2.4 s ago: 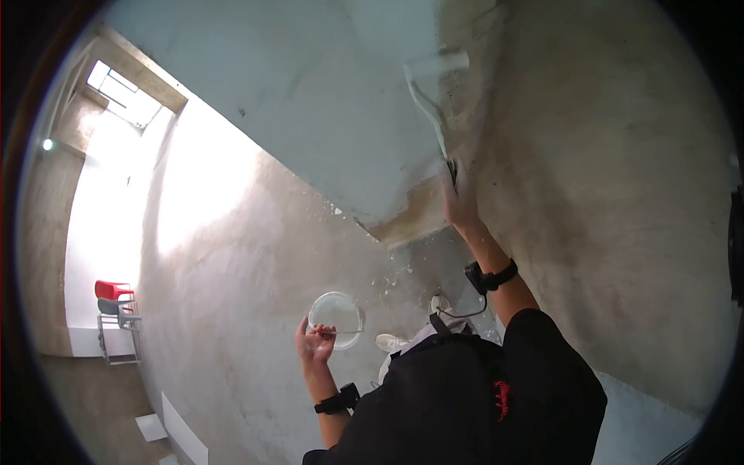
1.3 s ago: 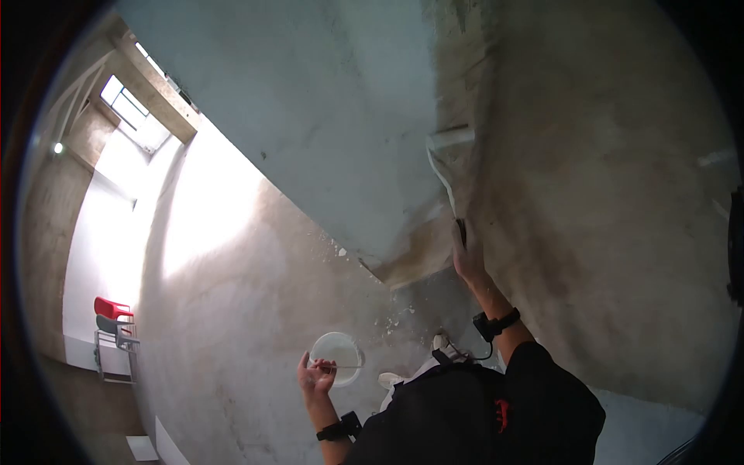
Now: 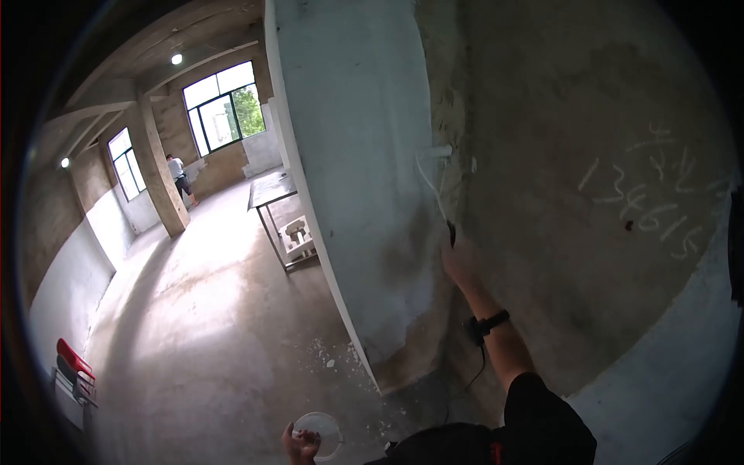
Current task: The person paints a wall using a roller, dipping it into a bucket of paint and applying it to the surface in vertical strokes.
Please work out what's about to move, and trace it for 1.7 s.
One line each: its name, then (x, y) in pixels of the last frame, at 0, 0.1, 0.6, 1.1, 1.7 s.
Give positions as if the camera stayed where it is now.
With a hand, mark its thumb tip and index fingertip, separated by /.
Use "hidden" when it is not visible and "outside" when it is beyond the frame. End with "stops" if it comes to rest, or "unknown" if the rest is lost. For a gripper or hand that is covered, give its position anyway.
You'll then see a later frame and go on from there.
small paint roller: (432, 187) (432, 164) (429, 125) (424, 290) (403, 150)
right hand: (446, 232)/(452, 232) (443, 208)/(448, 206) (448, 180)/(457, 179) (431, 324)/(436, 322) (414, 196)/(422, 202)

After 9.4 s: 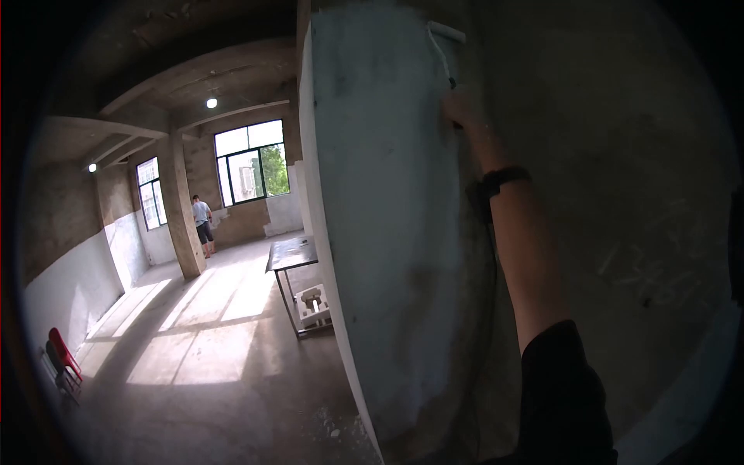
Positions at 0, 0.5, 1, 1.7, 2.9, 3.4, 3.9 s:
small paint roller: hidden hidden (462, 185) (453, 376) hidden hidden (445, 84)

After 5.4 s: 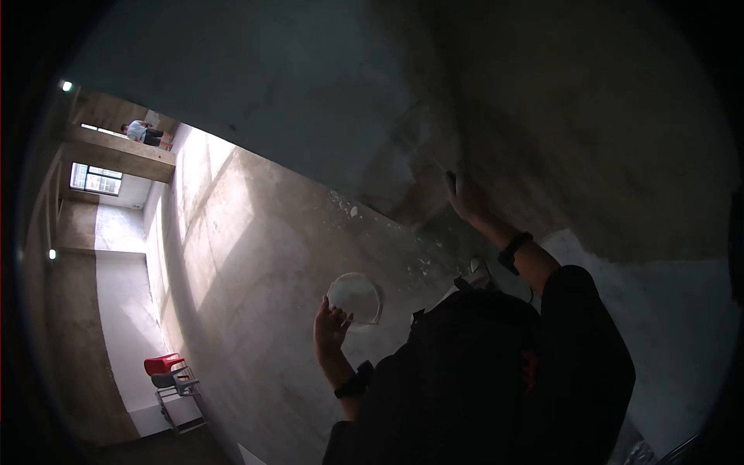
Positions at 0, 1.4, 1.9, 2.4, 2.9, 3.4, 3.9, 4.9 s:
small paint roller: (428, 149) (414, 160) (417, 149) (430, 172) (428, 178) (419, 180) (412, 180) (424, 182)
right hand: (448, 178)/(458, 177) (437, 180)/(446, 198) (444, 177)/(453, 194) (447, 192)/(455, 205) (440, 188)/(449, 200) (433, 186)/(445, 200) (426, 186)/(436, 202) (438, 186)/(446, 203)

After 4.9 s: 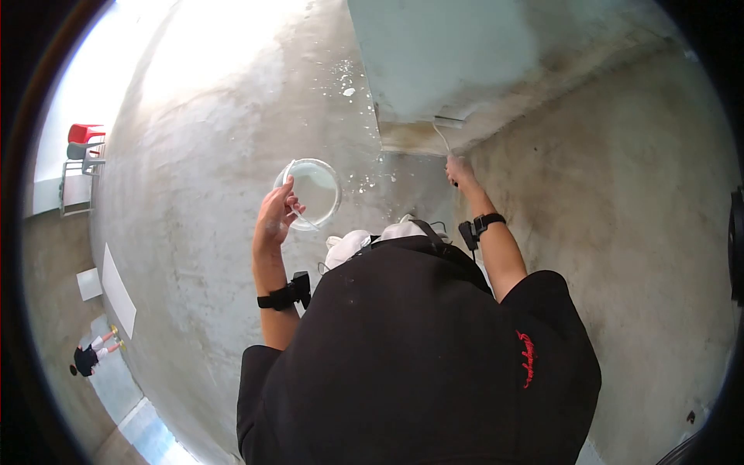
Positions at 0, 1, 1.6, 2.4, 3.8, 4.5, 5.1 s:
small paint roller: (444, 139) (482, 123) (467, 137) (477, 123) (445, 128) (433, 130) (429, 129)
right hand: (450, 154)/(444, 171) (487, 158)/(485, 183) (467, 165)/(474, 153) (485, 144)/(488, 163) (446, 158)/(448, 155) (433, 148)/(438, 158) (427, 154)/(430, 152)

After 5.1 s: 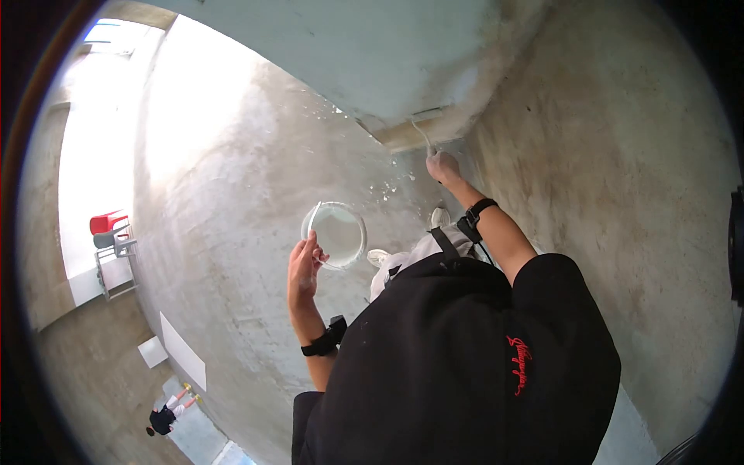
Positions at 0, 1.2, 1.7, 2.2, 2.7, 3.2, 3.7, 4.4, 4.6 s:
small paint roller: (424, 134) (447, 131) (440, 127) (441, 155) (358, 280) (345, 274) (348, 270) (389, 221) (407, 176)
small white paint bucket: (334, 235) (332, 235) (331, 237) (326, 245) (316, 251) (321, 266) (323, 258) (318, 248) (311, 252)
right hand: (431, 160)/(433, 156) (451, 163)/(454, 151) (448, 151)/(453, 162) (465, 190)/(472, 204) (403, 308)/(429, 310) (368, 284)/(391, 283) (369, 286)/(392, 285) (411, 260)/(425, 269) (419, 205)/(430, 218)

